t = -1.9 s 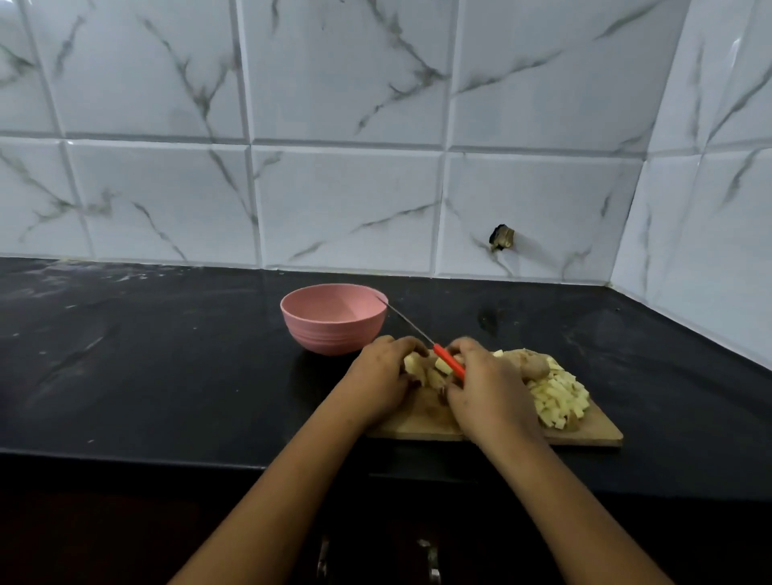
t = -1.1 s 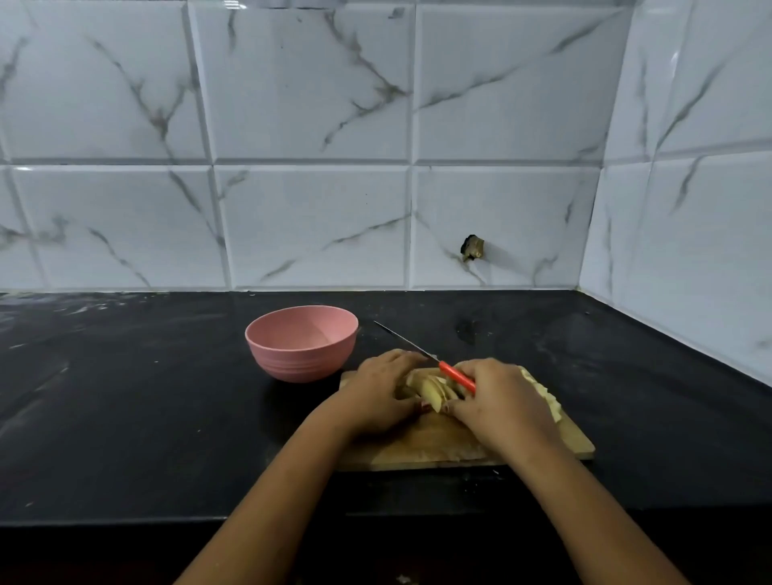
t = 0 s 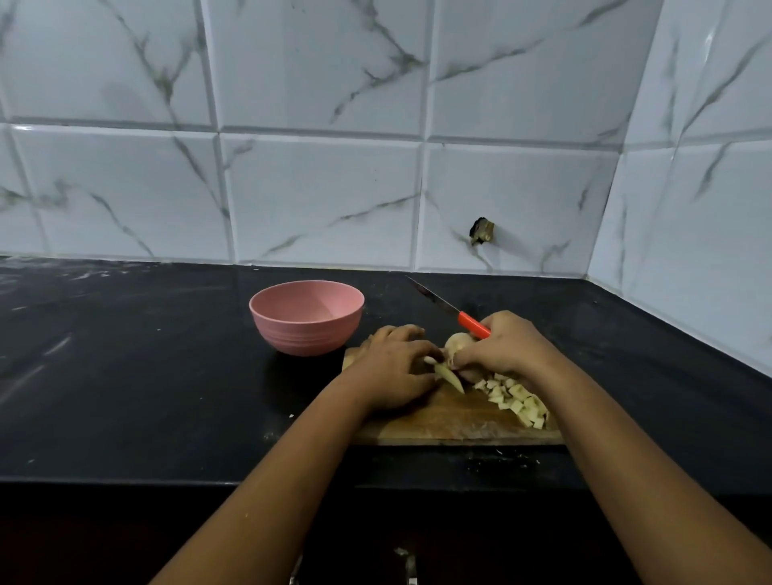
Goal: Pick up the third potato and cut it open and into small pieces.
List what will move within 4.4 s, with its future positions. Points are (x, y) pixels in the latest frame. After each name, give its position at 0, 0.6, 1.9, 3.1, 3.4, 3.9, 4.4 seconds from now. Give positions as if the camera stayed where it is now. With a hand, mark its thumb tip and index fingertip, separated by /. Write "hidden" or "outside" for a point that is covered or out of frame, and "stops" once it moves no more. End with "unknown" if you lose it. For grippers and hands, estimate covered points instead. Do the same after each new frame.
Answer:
red-handled knife: (456, 311) (514, 306) (418, 309) (483, 428) (465, 422) (461, 421) (458, 420)
unpeeled potato: (461, 350) (505, 363) hidden (505, 365) stops
bunch of potato slices: (426, 362) hidden (412, 354) (409, 361) stops
potato slice: hidden (436, 382) (405, 364) (443, 401) (443, 402) (438, 403) (432, 403)
left hand: (435, 373)/(441, 351) (431, 374)/(424, 364) (393, 363)/(392, 362) (440, 389)/(446, 376) (441, 389)/(444, 382) (435, 388)/(441, 380) (431, 388)/(435, 378)
right hand: (447, 363)/(467, 348) (499, 347)/(518, 349) (431, 349)/(422, 333) (497, 439)/(486, 382) (496, 477)/(476, 384) (496, 490)/(477, 390) (494, 483)/(469, 386)

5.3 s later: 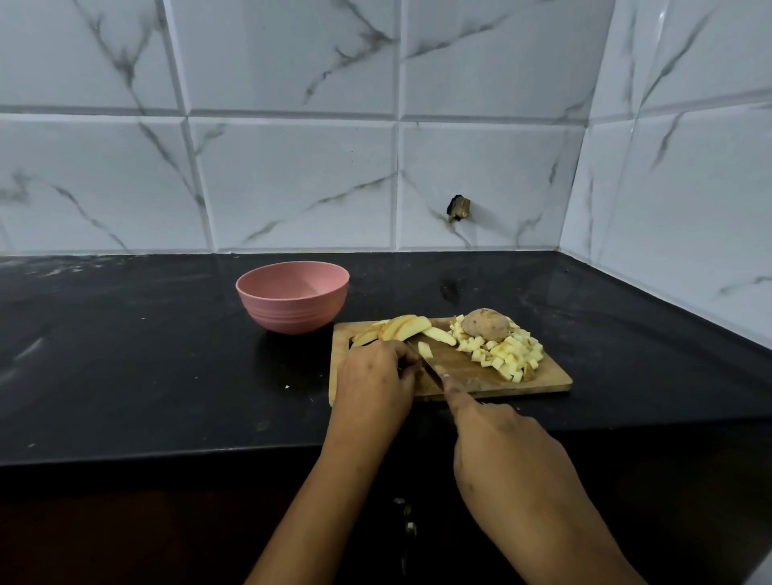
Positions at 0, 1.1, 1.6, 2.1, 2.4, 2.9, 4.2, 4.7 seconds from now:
red-handled knife: (437, 379) (439, 376) (423, 370) (460, 369) (478, 373) (468, 386) (440, 381) (440, 377)
potato slice: (422, 353) (424, 369) (416, 367) (409, 364) (418, 367) hidden hidden (403, 366)
left hand: (414, 347)/(417, 339) (416, 352)/(416, 347) (410, 349)/(412, 350) (404, 355)/(406, 339) (419, 356)/(419, 350) (405, 361)/(410, 361) (407, 353)/(405, 349) (397, 350)/(400, 339)
right hand: (464, 421)/(443, 344) (468, 403)/(446, 333) (456, 394)/(430, 335) (477, 382)/(452, 344) (494, 384)/(468, 347) (494, 396)/(471, 346) (458, 387)/(430, 347) (465, 388)/(442, 342)

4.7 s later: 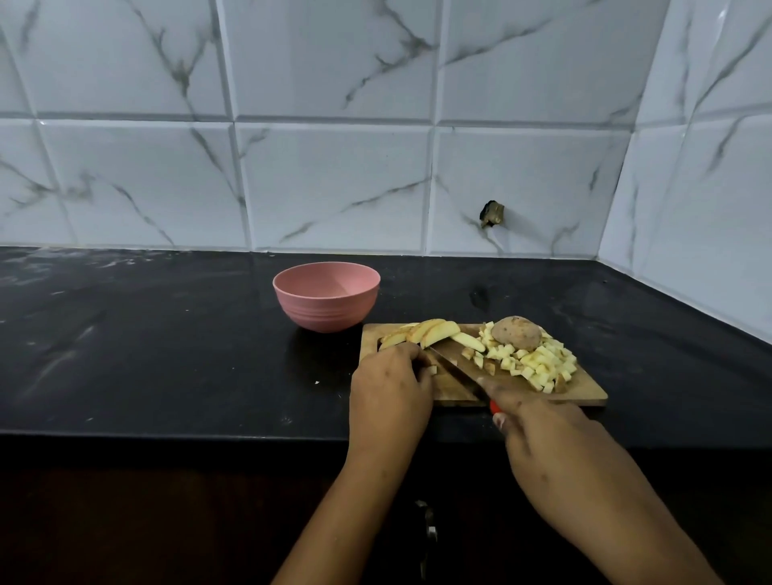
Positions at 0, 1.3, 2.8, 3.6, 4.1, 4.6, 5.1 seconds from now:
red-handled knife: (468, 382) (520, 384) (517, 390) (486, 381) (458, 383) (450, 378) (439, 376)
potato slice: (431, 369) (449, 366) hidden hidden hidden hidden hidden
potato slice: (468, 341) (468, 341) hidden (436, 370) (439, 373) (433, 375) (432, 372)
left hand: (426, 353)/(429, 342) (445, 362)/(449, 355) (477, 310)/(480, 306) (433, 363)/(431, 355) (441, 362)/(429, 353) (436, 363)/(428, 354) (432, 363)/(424, 357)
right hand: (494, 395)/(472, 347) (539, 401)/(515, 366) (541, 387)/(514, 348) (509, 389)/(484, 348) (478, 397)/(457, 346) (465, 387)/(446, 343) (474, 415)/(443, 350)

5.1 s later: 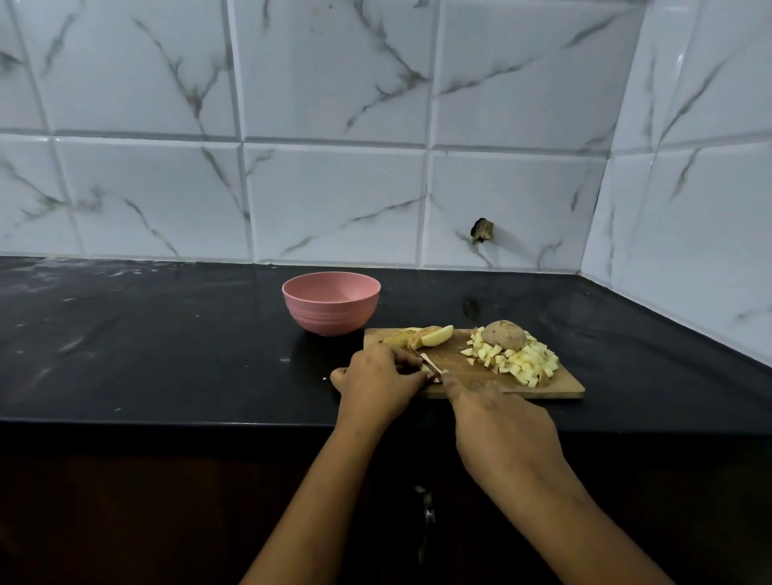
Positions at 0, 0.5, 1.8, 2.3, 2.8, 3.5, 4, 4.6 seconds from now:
red-handled knife: (435, 370) (467, 357) (499, 357) (488, 370) (476, 370) (462, 370) (454, 383) (484, 380)
potato slice: (429, 365) (445, 367) (451, 370) (459, 368) (454, 368) (436, 371) stops
left hand: (429, 360)/(422, 356) (434, 360)/(428, 355) (439, 354)/(446, 350) (456, 363)/(446, 365) (444, 362)/(446, 364) (442, 361)/(442, 353) (426, 357)/(429, 361) (435, 354)/(432, 352)
right hand: (467, 404)/(439, 347) (479, 364)/(466, 342) (504, 385)/(500, 342) (495, 380)/(487, 334) unknown

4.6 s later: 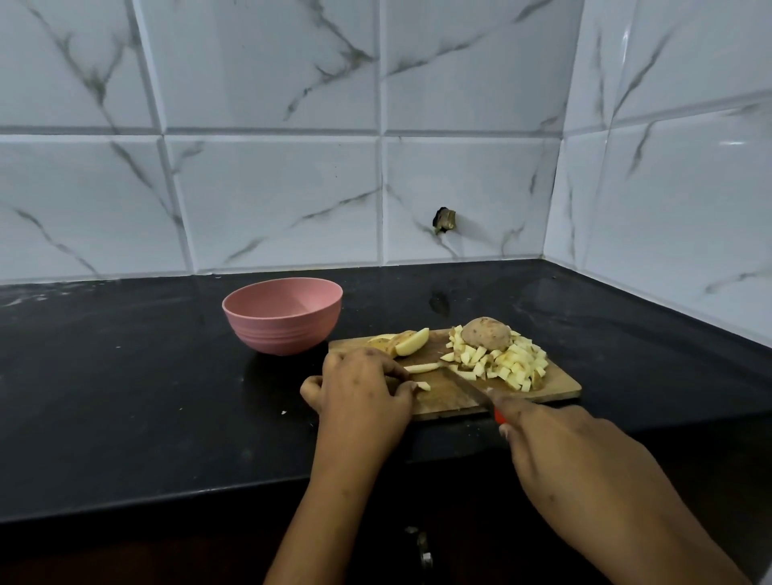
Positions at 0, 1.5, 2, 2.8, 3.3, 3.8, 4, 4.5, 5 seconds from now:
red-handled knife: (476, 394) (471, 388) (459, 386) (453, 402) (462, 402) (489, 379) (496, 374) (489, 382) (478, 379)
potato slice: (413, 343) (413, 343) (413, 343) (413, 343) (413, 343) (431, 344) (427, 349) (425, 354) (424, 368)
left hand: (415, 367)/(411, 364) (416, 360)/(416, 354) (416, 361)/(411, 359) (416, 374)/(409, 383) (368, 343)/(383, 336) (430, 342)/(426, 333) (431, 337)/(422, 326) (414, 344)/(412, 339) (402, 366)/(408, 358)
right hand: (499, 408)/(476, 352) (490, 387)/(467, 341) (487, 396)/(458, 341) (480, 419)/(449, 364) (473, 398)/(446, 351) (504, 378)/(478, 339) (512, 375)/(487, 340) (504, 376)/(477, 344) (492, 381)/(468, 348)

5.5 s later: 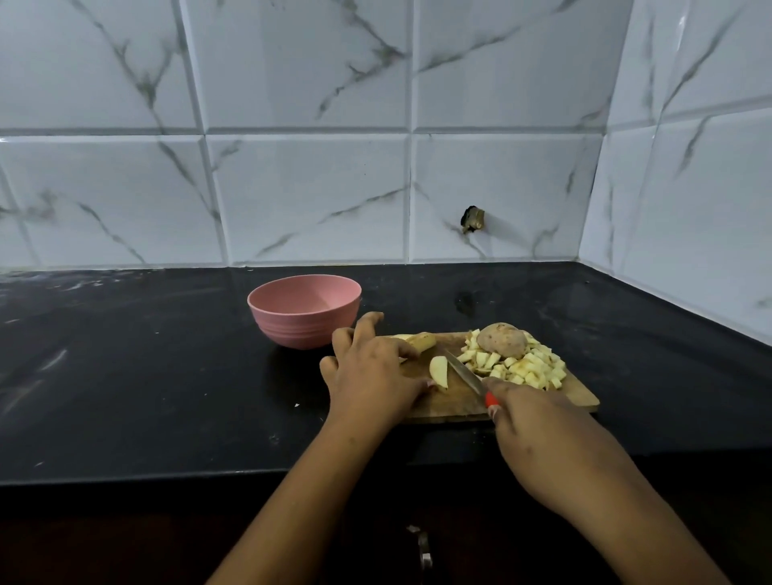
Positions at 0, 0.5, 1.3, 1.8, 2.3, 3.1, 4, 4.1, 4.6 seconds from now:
red-handled knife: (475, 384) (476, 378) (441, 369) (466, 403) (455, 388) (456, 382) (480, 372) (477, 380) (471, 381)
potato slice: (439, 372) (440, 373) (435, 372) (436, 372) (436, 372) (416, 366) (407, 390) (406, 390) (436, 378)
left hand: (438, 375)/(424, 349) (443, 373)/(423, 345) (446, 375)/(431, 359) (444, 375)/(433, 350) (447, 374)/(429, 354) (403, 362)/(402, 353) (402, 377)/(425, 368) (403, 378)/(419, 373) (430, 362)/(426, 361)
right hand: (494, 392)/(473, 357) (495, 375)/(472, 336) (467, 400)/(447, 355) (490, 426)/(467, 385) (478, 415)/(455, 364) (476, 389)/(457, 385) (493, 373)/(475, 363) (490, 383)/(467, 358) (492, 382)/(468, 344)

